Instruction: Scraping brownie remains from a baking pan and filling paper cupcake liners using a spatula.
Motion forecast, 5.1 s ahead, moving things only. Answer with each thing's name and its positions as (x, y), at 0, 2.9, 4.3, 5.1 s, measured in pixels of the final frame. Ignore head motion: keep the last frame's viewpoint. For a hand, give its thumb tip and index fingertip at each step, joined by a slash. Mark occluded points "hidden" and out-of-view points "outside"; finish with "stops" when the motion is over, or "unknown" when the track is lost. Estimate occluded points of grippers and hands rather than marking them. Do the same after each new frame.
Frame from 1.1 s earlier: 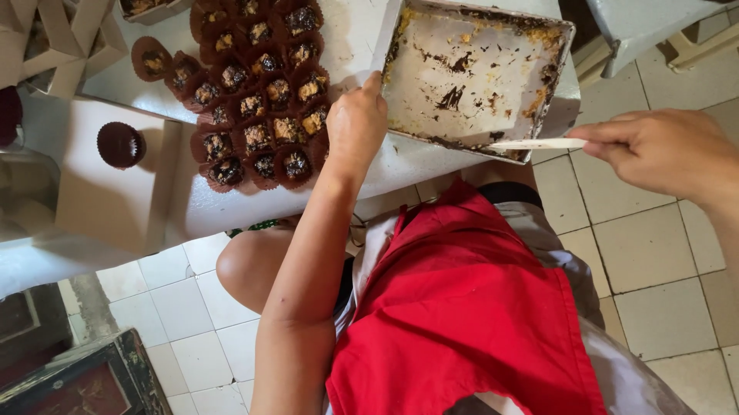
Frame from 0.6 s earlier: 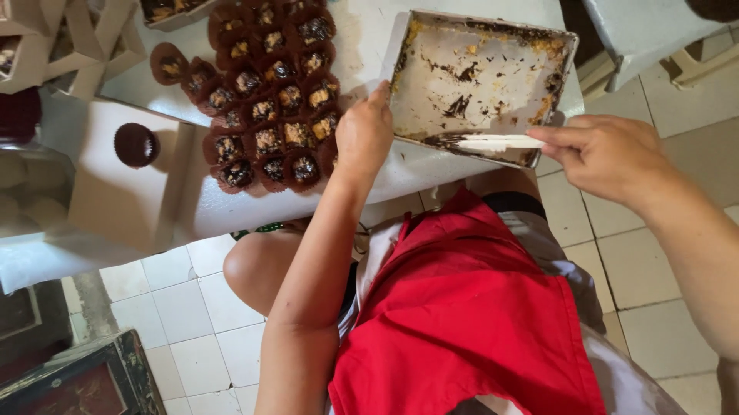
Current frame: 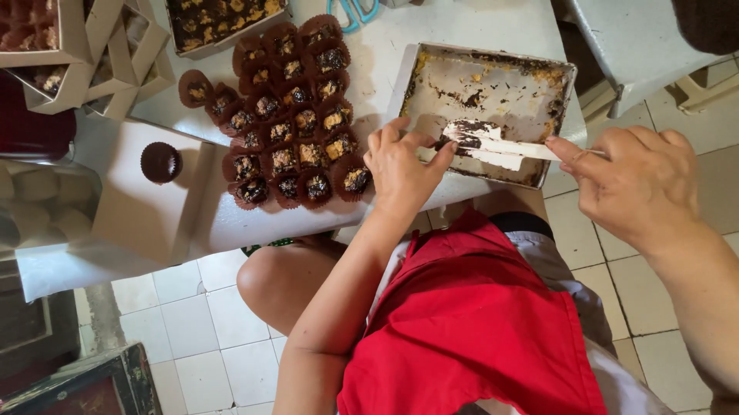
scraped metal baking pan: (485, 113) outside stops
dark brown cloth: (707, 23) (707, 23) (455, 150) (402, 108)
left hand: (452, 145)/(432, 144) (377, 241)/(383, 227) (436, 253)/(440, 238) (416, 241)/(417, 237)

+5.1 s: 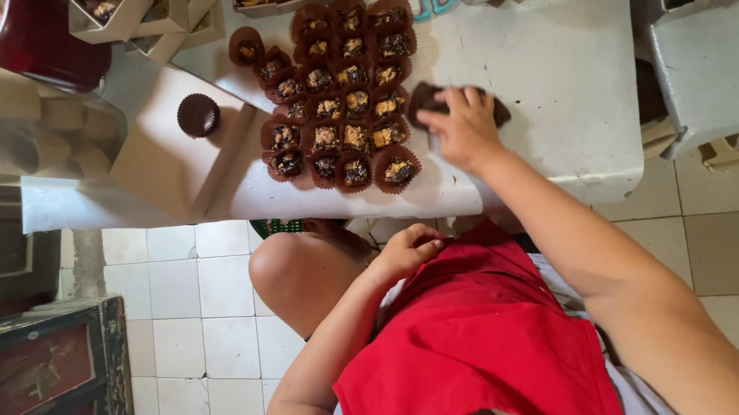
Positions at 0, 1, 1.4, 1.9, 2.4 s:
dark brown cloth: (457, 108) (569, 105) (577, 75) (633, 123) (734, 140)
left hand: (439, 243)/(439, 240) (427, 236)/(431, 233) (430, 235)/(434, 232) (447, 269)/(448, 264) (413, 277)/(416, 274)
right hand: (431, 131)/(417, 118) (542, 120)/(520, 105) (553, 96)/(523, 77) (594, 131)/(573, 117) (652, 138)/(660, 131)

